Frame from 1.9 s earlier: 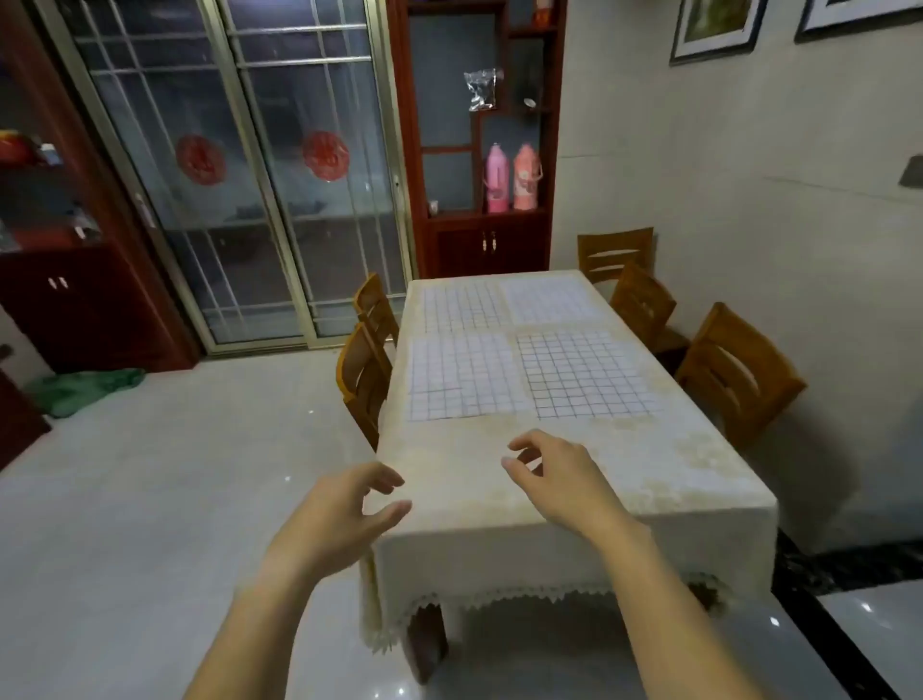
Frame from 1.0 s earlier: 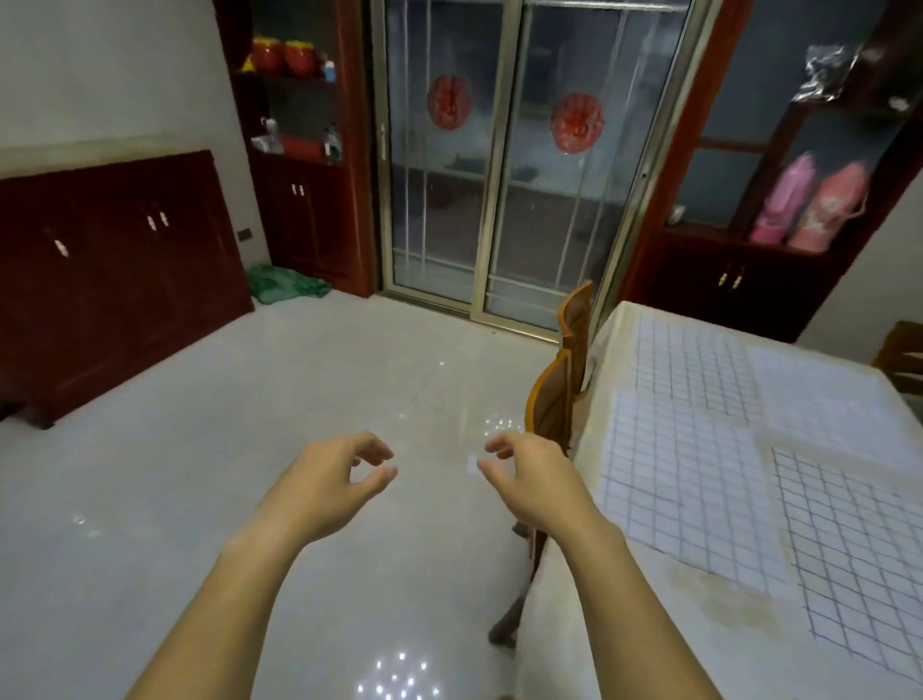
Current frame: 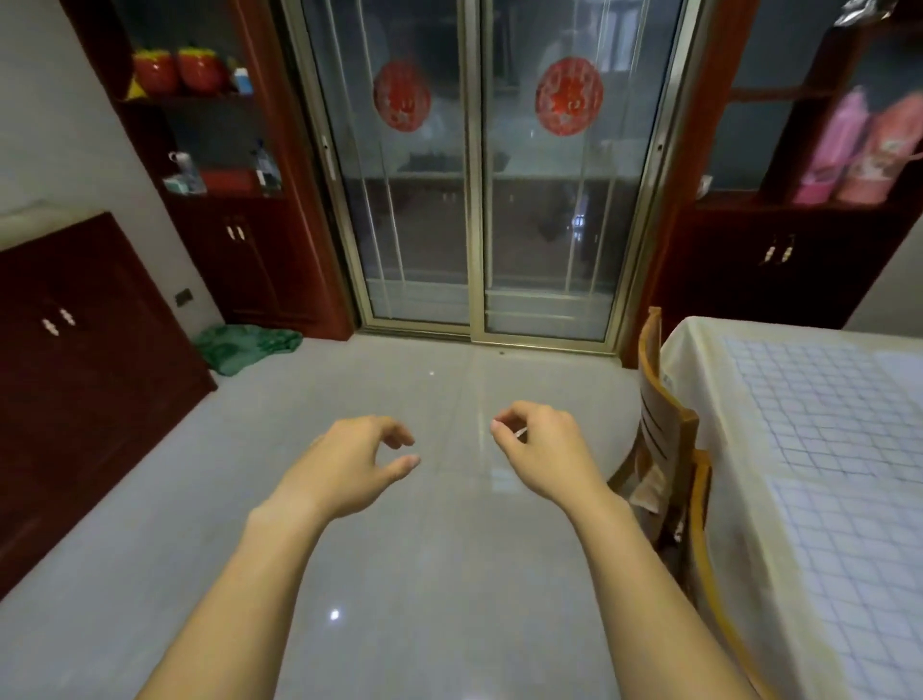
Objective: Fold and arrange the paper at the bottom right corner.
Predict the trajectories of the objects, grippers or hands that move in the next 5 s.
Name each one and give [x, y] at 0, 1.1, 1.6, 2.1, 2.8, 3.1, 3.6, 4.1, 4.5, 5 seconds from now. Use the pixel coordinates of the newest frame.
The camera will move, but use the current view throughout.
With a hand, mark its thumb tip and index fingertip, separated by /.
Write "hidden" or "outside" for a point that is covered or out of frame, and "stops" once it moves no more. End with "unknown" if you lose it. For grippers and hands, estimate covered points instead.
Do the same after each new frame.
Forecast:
white sheet with black grid: [834, 404] [834, 404] [834, 404] [834, 404] [834, 404] [834, 404] [834, 404] [834, 404] [834, 404] [809, 398]
left hand: [417, 452]/[411, 438] [525, 238]/[530, 238] [578, 215]/[581, 214] [652, 197]/[654, 198] [740, 190]/[745, 193] [808, 188]/[812, 189] [922, 236]/outside outside [865, 343]/[897, 368] [863, 370]/[896, 388]
right hand: [492, 421]/[492, 426] [561, 235]/[563, 242] [611, 217]/[611, 223] [679, 211]/[679, 216] [760, 208]/[763, 215] [825, 201]/[830, 208] [916, 258]/[918, 271] [869, 285]/[860, 301] [852, 345]/[833, 362] [828, 358]/[800, 377]

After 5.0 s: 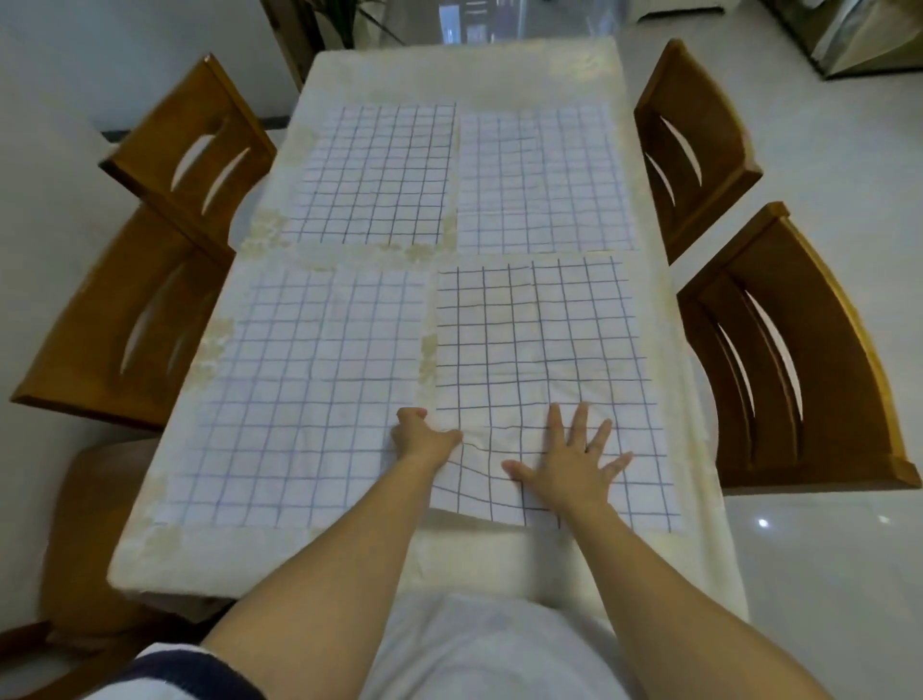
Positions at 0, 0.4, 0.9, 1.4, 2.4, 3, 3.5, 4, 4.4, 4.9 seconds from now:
white sheet with black grid: [548, 382] [553, 377] [520, 396] [542, 398] [527, 405] [527, 405] [527, 405] [523, 410] [527, 404] [494, 396]
left hand: [462, 431]/[423, 416] [462, 427]/[439, 389] [424, 392]/[403, 330] [462, 482]/[454, 397] [510, 394]/[500, 345] [511, 402]/[507, 321] [519, 462]/[526, 374] [519, 461]/[517, 369] [514, 462]/[521, 371] [509, 429]/[499, 362]
right hand: [501, 460]/[560, 407] [511, 419]/[568, 387] [490, 446]/[528, 382] [511, 418]/[538, 360] [525, 375]/[538, 343] [532, 351]/[544, 317] [598, 396]/[651, 372] [662, 400]/[667, 416] [665, 383]/[657, 392] [526, 330]/[529, 296]

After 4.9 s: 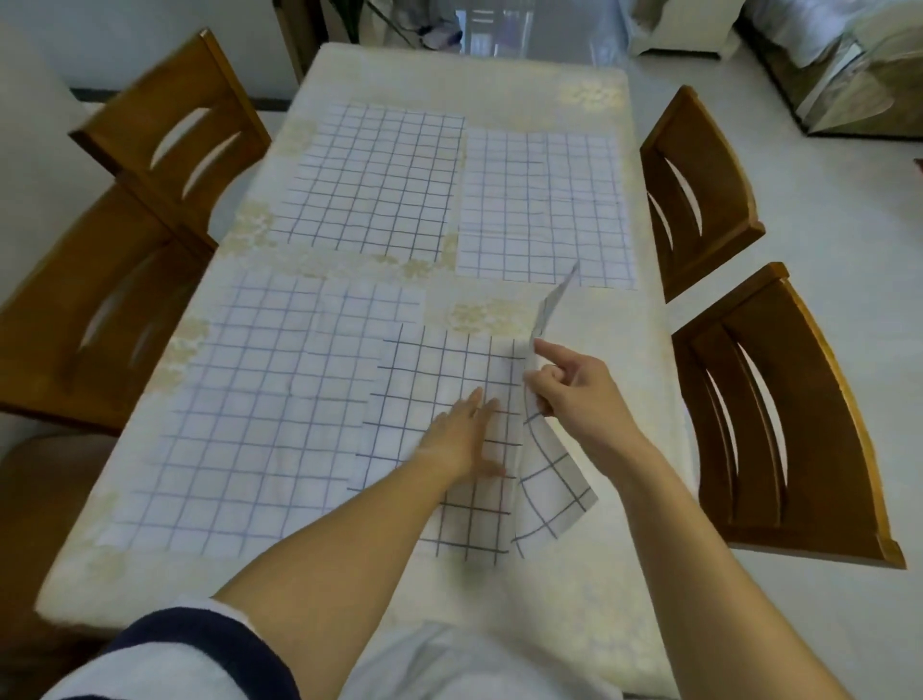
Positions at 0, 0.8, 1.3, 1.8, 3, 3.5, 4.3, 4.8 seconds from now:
white sheet with black grid: [490, 440] [438, 443] [438, 437] [432, 435] [478, 463] [527, 487] [521, 478] [521, 478]
left hand: [498, 468]/[492, 395] [378, 418]/[358, 401] [411, 417]/[399, 379] [507, 494]/[505, 420] [516, 417]/[522, 425] [455, 398]/[446, 409] [473, 466]/[451, 392] [499, 519]/[500, 422]
right hand: [532, 378]/[536, 339] [432, 485]/[449, 415] [451, 446]/[469, 387] [511, 404]/[514, 368] [541, 464]/[548, 467] [615, 414]/[601, 418] [597, 449]/[616, 416] [574, 476]/[606, 446]

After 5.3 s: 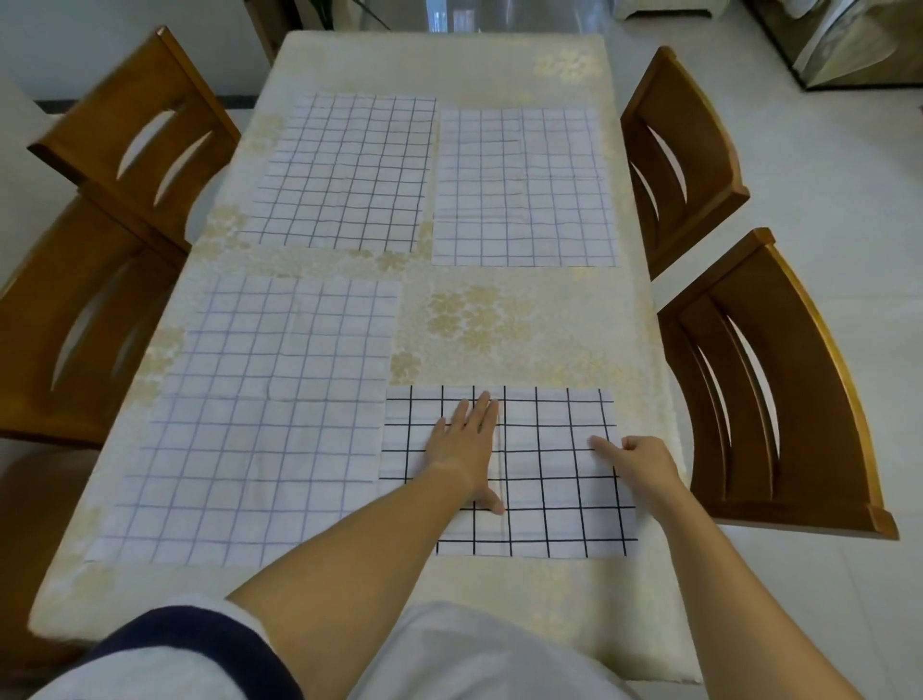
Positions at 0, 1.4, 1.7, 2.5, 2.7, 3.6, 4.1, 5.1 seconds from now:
white sheet with black grid: [505, 469] [444, 464] [435, 468] [439, 472] [439, 472] [507, 503] [513, 487] [509, 488]
left hand: [500, 507]/[489, 397] [412, 443]/[401, 394] [381, 408]/[392, 422] [446, 473]/[455, 410] [444, 490]/[461, 420] [480, 412]/[486, 420] [446, 414]/[443, 407] [490, 520]/[478, 418]
right hand: [588, 440]/[620, 458] [450, 437]/[461, 396] [404, 451]/[419, 402] [482, 445]/[483, 408] [491, 444]/[497, 404] [535, 450]/[544, 456] [570, 428]/[585, 412] [500, 463]/[523, 418]

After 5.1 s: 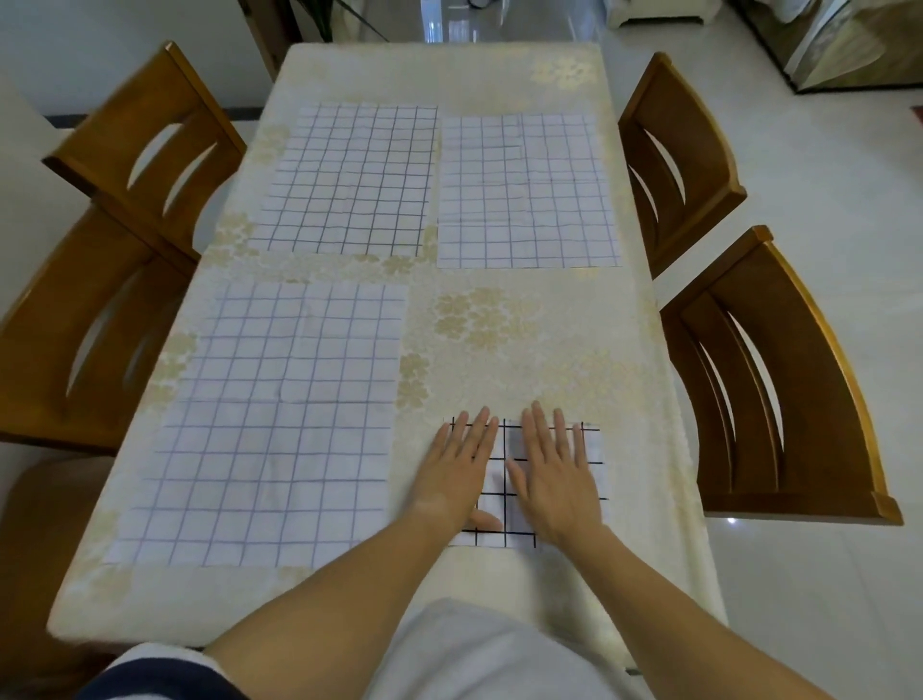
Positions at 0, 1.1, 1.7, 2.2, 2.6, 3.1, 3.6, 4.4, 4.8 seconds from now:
white sheet with black grid: [519, 483] [526, 485] [527, 484] [527, 482] [520, 482] [480, 483] [481, 482] [501, 489] [512, 469]
left hand: [502, 515]/[487, 415] [508, 525]/[512, 421] [512, 543]/[510, 419] [515, 536]/[510, 418] [517, 538]/[511, 419] [457, 453]/[458, 421] [462, 420]/[468, 405] [502, 421]/[513, 417] [471, 418]/[468, 433]
right hand: [510, 458]/[531, 415] [578, 454]/[607, 485] [582, 465]/[594, 483] [586, 465]/[587, 470] [554, 457]/[552, 463] [484, 453]/[489, 447] [515, 469]/[514, 440] [520, 447]/[529, 454] [554, 431]/[556, 443]

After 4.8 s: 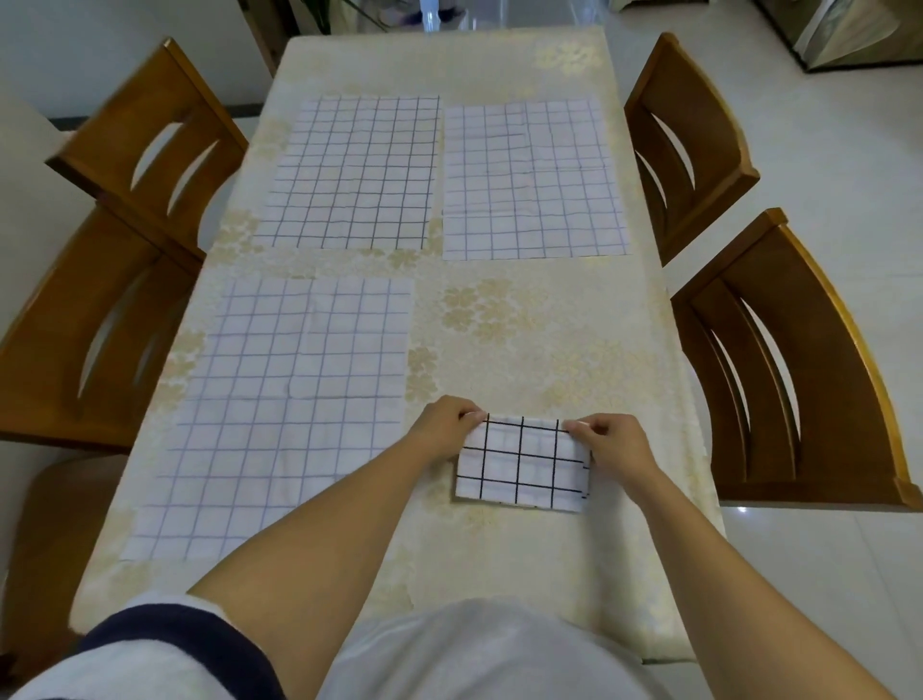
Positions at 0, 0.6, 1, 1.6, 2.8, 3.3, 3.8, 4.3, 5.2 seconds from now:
white sheet with black grid: [524, 462] [516, 465] [516, 465] [516, 465] [528, 467] [519, 485] [568, 612] [684, 661] outside
left hand: [481, 411]/[478, 427] [491, 428]/[487, 394] [501, 473]/[491, 420] [493, 468]/[486, 418] [494, 443]/[489, 409] [466, 434]/[465, 436] [510, 515]/[486, 557] [582, 564]/[574, 594] outside
right hand: [565, 422]/[568, 435] [553, 421]/[561, 390] [539, 464]/[552, 422] [527, 461]/[538, 420] [554, 437]/[564, 425] [559, 452]/[556, 456] [635, 569]/[631, 579] [761, 614]/[745, 595] outside

